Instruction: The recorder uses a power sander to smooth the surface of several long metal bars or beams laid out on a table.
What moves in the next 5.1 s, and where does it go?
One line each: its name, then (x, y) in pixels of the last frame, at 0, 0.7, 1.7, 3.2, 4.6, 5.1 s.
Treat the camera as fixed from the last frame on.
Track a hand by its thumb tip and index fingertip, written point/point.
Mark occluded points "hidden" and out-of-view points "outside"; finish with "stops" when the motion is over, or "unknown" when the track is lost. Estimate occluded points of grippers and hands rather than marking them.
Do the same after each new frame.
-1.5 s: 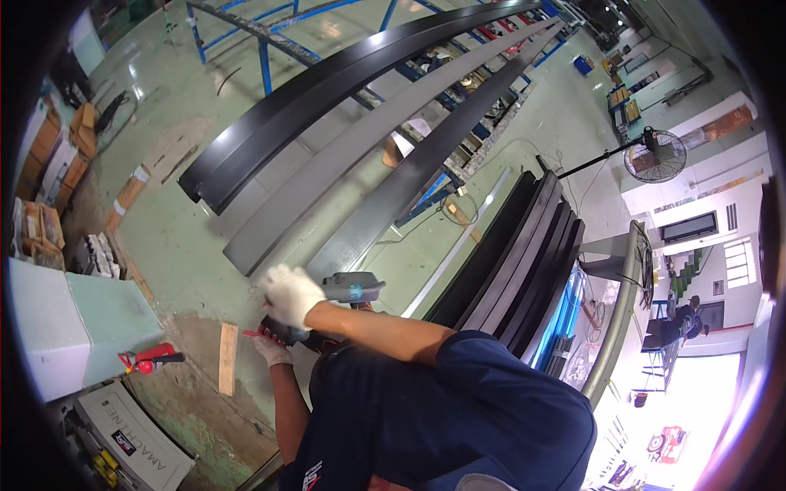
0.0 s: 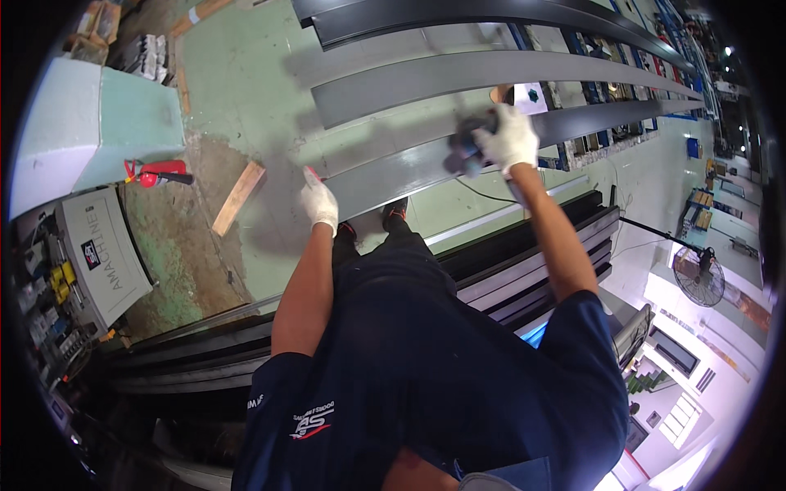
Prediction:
teal and black power sander: (481, 147) (395, 186) (398, 195) (382, 192) (591, 125) (493, 154)
left hand: (306, 164)/(322, 180) (313, 161)/(332, 170) (319, 166)/(323, 176) (343, 156)/(339, 144) (612, 111)/(595, 109) (509, 121)/(494, 122)
right hand: (478, 132)/(493, 114) (379, 164)/(393, 142) (385, 175)/(398, 153) (360, 196)/(369, 150) (592, 126)/(594, 119) (497, 157)/(501, 144)

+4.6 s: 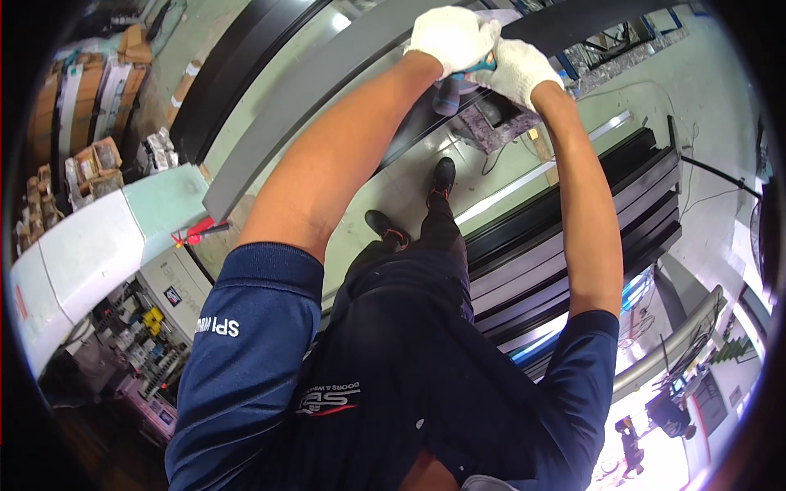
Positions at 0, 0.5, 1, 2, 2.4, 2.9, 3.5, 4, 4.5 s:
teal and black power sander: (473, 74) (305, 209) (252, 265) (501, 67) (336, 179) (239, 280) (387, 134) (420, 119) (242, 272)
left hand: (496, 28)/(477, 39) (293, 174)/(292, 177) (232, 248)/(235, 251) (509, 26)/(491, 31) (323, 136)/(317, 145) (215, 262)/(223, 266) (353, 91)/(355, 101) (384, 77)/(383, 85) (220, 255)/(227, 257)
right hand: (469, 76)/(486, 57) (307, 213)/(316, 191) (254, 272)/(252, 255) (493, 77)/(502, 64) (332, 193)/(353, 168) (246, 292)/(251, 274) (373, 154)/(384, 114) (400, 143)/(408, 93) (244, 291)/(241, 254)

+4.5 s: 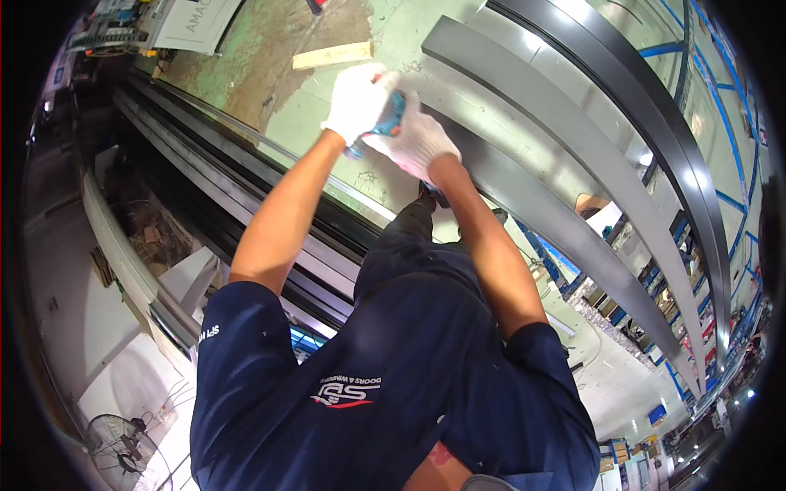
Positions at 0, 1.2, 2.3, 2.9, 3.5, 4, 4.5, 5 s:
teal and black power sander: (388, 118) (340, 104) (317, 112) (346, 84) (346, 97) (345, 108) (337, 94) (348, 102)
left hand: (402, 77)/(391, 83) (341, 63)/(334, 75) (305, 81)/(294, 95) (345, 51)/(330, 64) (346, 61)/(334, 74) (342, 73)/(333, 87) (335, 59)/(324, 73) (342, 69)/(331, 84)
right hand: (369, 136)/(407, 105) (322, 126)/(358, 79) (308, 145)/(330, 99) (341, 107)/(360, 70) (339, 120)/(357, 80) (341, 133)/(358, 91) (335, 115)/(352, 75) (346, 125)/(359, 85)

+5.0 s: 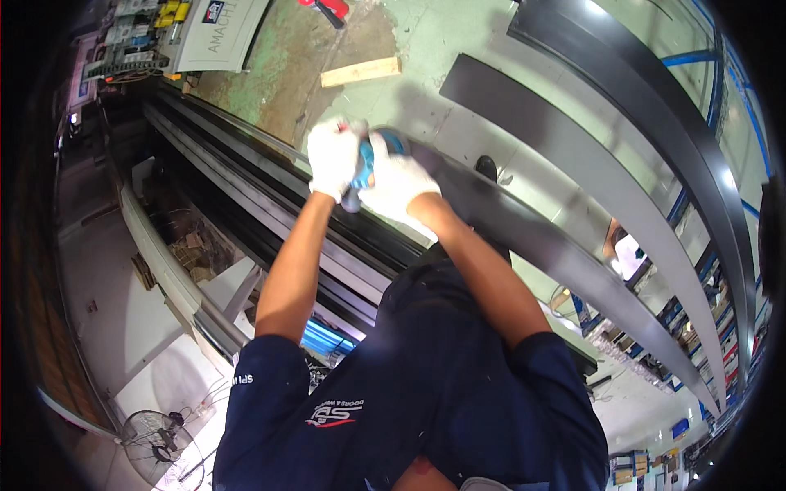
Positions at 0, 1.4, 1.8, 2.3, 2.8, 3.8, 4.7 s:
teal and black power sander: (371, 161) (495, 244) (485, 243) (406, 193) (404, 181) (396, 167) (393, 161)
left hand: (362, 125)/(352, 140) (530, 196)/(512, 199) (517, 194)/(503, 194) (401, 136)/(397, 147) (413, 209)/(388, 191) (404, 193)/(387, 178) (401, 188)/(384, 173)
right hand: (369, 188)/(381, 139) (470, 242)/(524, 212) (461, 232)/(512, 200) (394, 203)/(412, 148) (408, 194)/(396, 129) (383, 168)/(384, 117) (386, 161)/(385, 110)

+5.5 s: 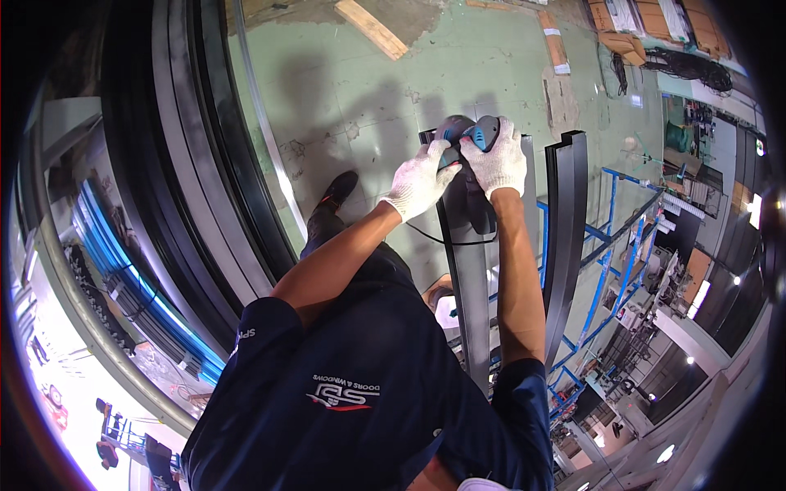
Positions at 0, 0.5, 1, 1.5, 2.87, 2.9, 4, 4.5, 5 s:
teal and black power sander: (469, 147) (458, 149) (452, 150) (485, 247) (487, 316) (487, 327) (475, 234) (480, 198) (494, 331)
left hand: (457, 168)/(444, 145) (446, 172)/(434, 148) (439, 174)/(427, 150) (469, 252)/(467, 229) (493, 312)/(501, 302) (492, 323)/(499, 314) (437, 249)/(440, 220) (462, 216)/(487, 187) (477, 348)/(494, 330)
right hand: (463, 140)/(500, 119) (455, 144)/(493, 123) (447, 145)/(486, 127) (487, 235)/(516, 237) (521, 315)/(520, 314) (520, 325)/(517, 322) (516, 224)/(508, 228) (516, 183)/(509, 187) (510, 330)/(502, 334)

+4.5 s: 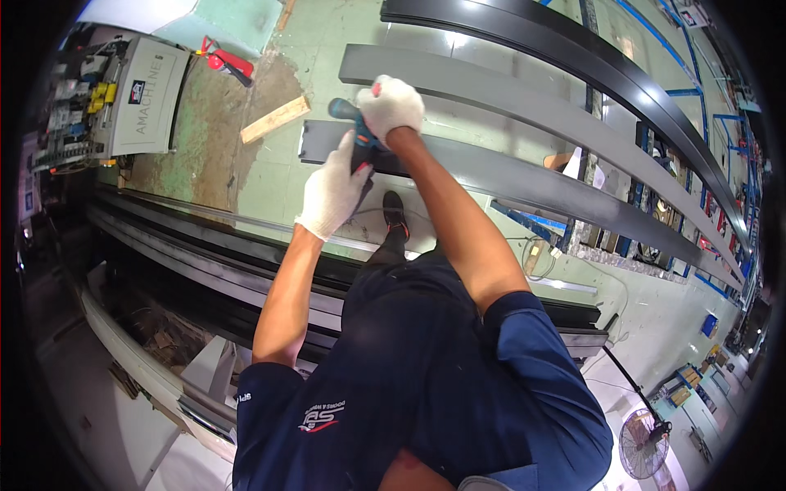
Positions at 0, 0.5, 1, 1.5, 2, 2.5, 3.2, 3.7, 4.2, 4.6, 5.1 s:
teal and black power sander: (364, 137) (575, 181) (630, 203) (570, 179) (347, 148) (363, 158) (455, 164) (304, 155) (468, 180) (450, 159) (298, 133)
left hand: (368, 167)/(350, 130) (570, 219)/(570, 182) (630, 231)/(622, 207) (557, 211)/(546, 183) (370, 161)/(354, 109) (390, 130)/(382, 110) (496, 160)/(498, 138) (334, 135)/(334, 115) (520, 192)/(526, 167) (494, 165)/(504, 143) (324, 121)/(328, 101)
right hand: (367, 90)/(377, 94) (592, 160)/(593, 171) (648, 185)/(644, 192) (585, 146)/(581, 156) (364, 91)/(370, 99) (540, 191)/(564, 193) (437, 314)/(431, 313) (367, 280)/(366, 282) (393, 306)/(387, 300) (388, 291)/(384, 286) (380, 280)/(373, 277)

